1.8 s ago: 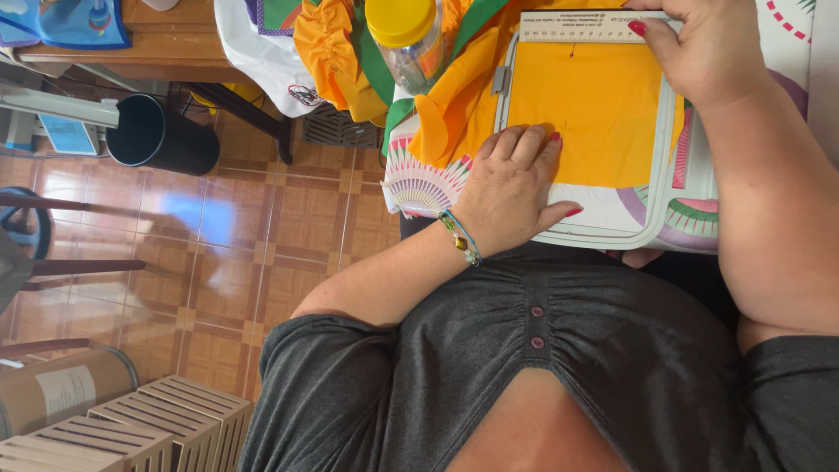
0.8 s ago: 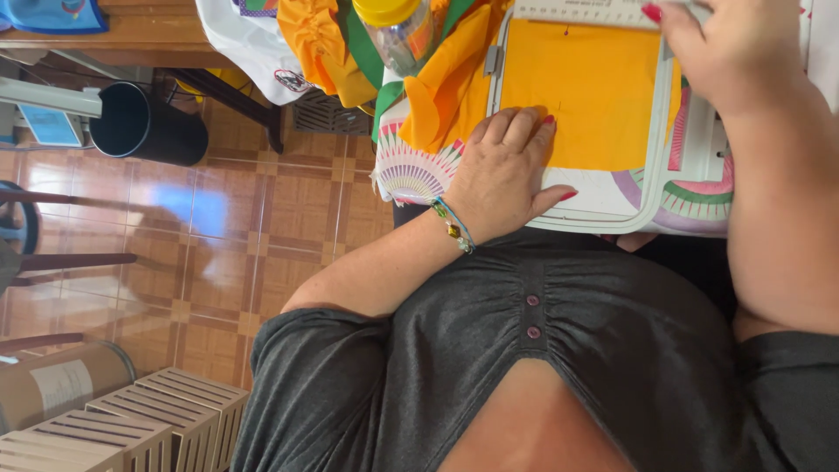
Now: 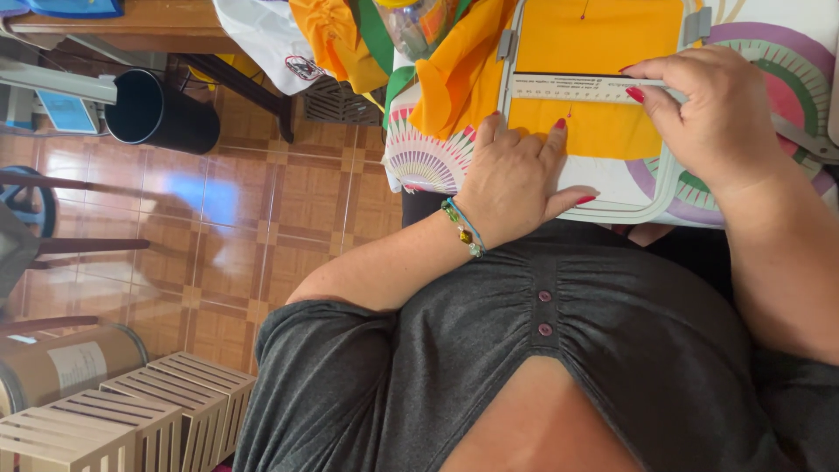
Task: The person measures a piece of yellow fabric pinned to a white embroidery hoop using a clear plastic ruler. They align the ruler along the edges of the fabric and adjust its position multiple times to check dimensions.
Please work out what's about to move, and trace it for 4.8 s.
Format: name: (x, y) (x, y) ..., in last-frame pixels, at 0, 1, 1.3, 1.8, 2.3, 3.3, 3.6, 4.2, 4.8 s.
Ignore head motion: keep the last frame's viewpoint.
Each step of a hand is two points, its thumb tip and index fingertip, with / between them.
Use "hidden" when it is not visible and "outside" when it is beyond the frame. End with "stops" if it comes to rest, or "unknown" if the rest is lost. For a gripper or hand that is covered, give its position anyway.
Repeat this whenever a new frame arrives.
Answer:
clear plastic ruler: (593, 89) (603, 81) (770, 26) (773, 7) stops
left hand: (594, 196)/(560, 123) (592, 195)/(562, 124) (591, 195)/(559, 127) (590, 195)/(557, 126) (543, 166)/(513, 95) (513, 121)/(508, 78) stops
right hand: (637, 87)/(634, 68) (664, 73)/(656, 54) (816, 26)/outside (669, 99)/(717, 99) (660, 99)/(699, 118) (686, 9)/(723, 29) (700, 5)/(721, 37) outside/(741, 28) (694, 3)/(728, 25)

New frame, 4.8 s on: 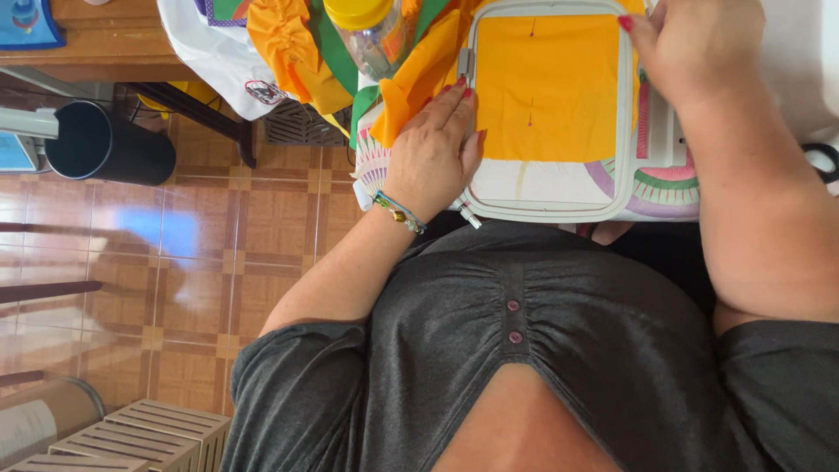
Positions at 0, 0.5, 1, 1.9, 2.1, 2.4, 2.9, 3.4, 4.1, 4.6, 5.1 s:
right hand: (630, 23)/(662, 42) (604, 57)/(654, 67) (610, 107)/(646, 118) (594, 136)/(646, 74) (593, 138)/(639, 71) (595, 135)/(640, 70) (596, 132)/(634, 67) (603, 128)/(633, 72) (627, 45)/(652, 68) (634, 38)/(623, 29) (628, 44)/(630, 34)

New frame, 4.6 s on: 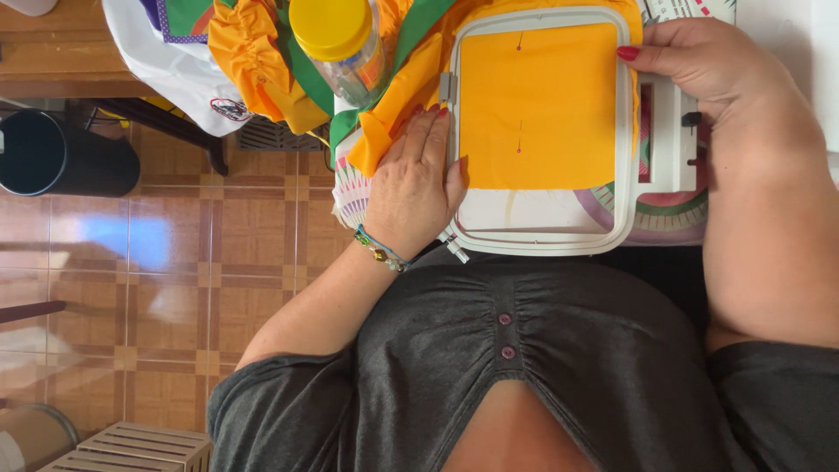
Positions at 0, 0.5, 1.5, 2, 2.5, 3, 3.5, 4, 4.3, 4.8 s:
small gray hoop clip: (448, 87) (448, 87) (448, 87) (448, 87) (445, 82) (509, 71) (576, 60) (645, 48) (660, 46) (660, 46)
left hand: (462, 161)/(446, 112) (462, 161)/(445, 116) (460, 163)/(447, 117) (461, 163)/(443, 115) (463, 164)/(445, 118) (460, 165)/(446, 150) (458, 162)/(446, 120) stops

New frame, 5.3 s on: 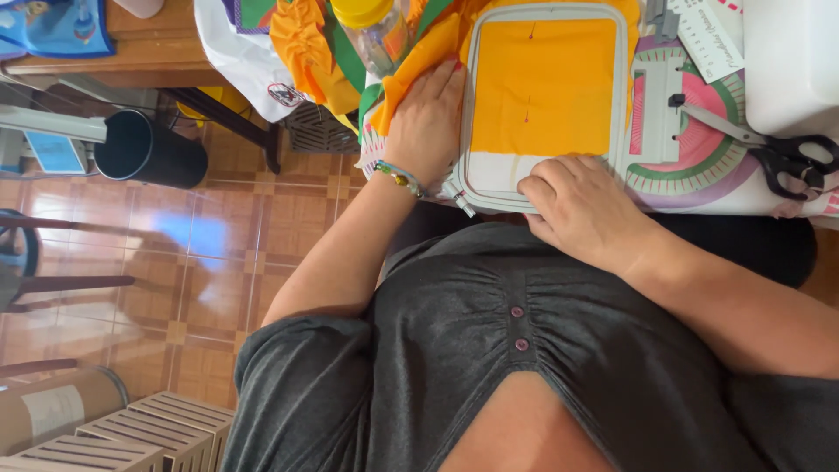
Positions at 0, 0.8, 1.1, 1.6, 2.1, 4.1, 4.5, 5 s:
white inner embroidery hoop frame: (544, 105) (545, 102) (545, 103) (545, 100) (542, 99) outside stops
left hand: (455, 107)/(463, 65) (456, 93)/(469, 64) (458, 93)/(470, 65) (459, 90)/(468, 64) (458, 94)/(471, 58) (464, 103)/(463, 66) stops
right hand: (532, 217)/(534, 193) (509, 217)/(528, 187) (499, 207)/(528, 188) (503, 200)/(525, 185) (508, 205)/(528, 188) (824, 124)/(825, 107) (648, 25)/(656, 38) (616, 23)/(636, 49)

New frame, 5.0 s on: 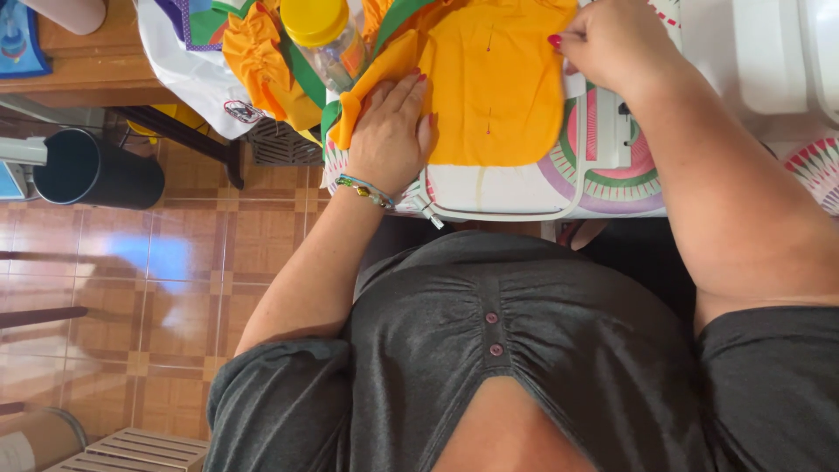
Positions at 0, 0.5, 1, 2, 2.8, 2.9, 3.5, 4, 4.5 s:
left hand: (428, 116)/(424, 79) (428, 116)/(425, 78) (427, 116)/(423, 79) (426, 118)/(422, 80) (478, 96)/(454, 45) (479, 97)/(454, 46) (482, 100)/(456, 47) stops
right hand: (567, 38)/(587, 63) (603, 46)/(594, 49) (572, 56)/(594, 56) (571, 47)/(587, 15) (569, 49)/(585, 16) (569, 51)/(586, 16) (578, 53)/(573, 18) (575, 50)/(563, 23) (584, 56)/(578, 51)

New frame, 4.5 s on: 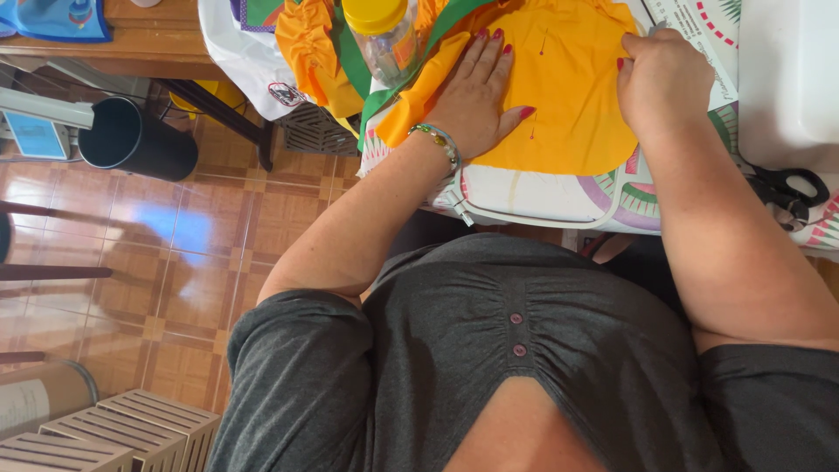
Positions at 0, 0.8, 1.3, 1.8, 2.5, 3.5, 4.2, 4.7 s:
white inner embroidery hoop frame: outside outside outside outside (511, 105) (516, 97) (547, 111) (553, 111)
left hand: (530, 107)/(510, 50) (533, 110)/(511, 52) (531, 111)/(510, 51) (535, 110)/(513, 48) (536, 111)/(528, 55) stops
right hand: (636, 70)/(631, 65) (639, 65)/(635, 64) (656, 88)/(668, 35) outside (530, 204)/(501, 189) (505, 201)/(480, 174) (612, 71)/(606, 37) (627, 77)/(619, 46)

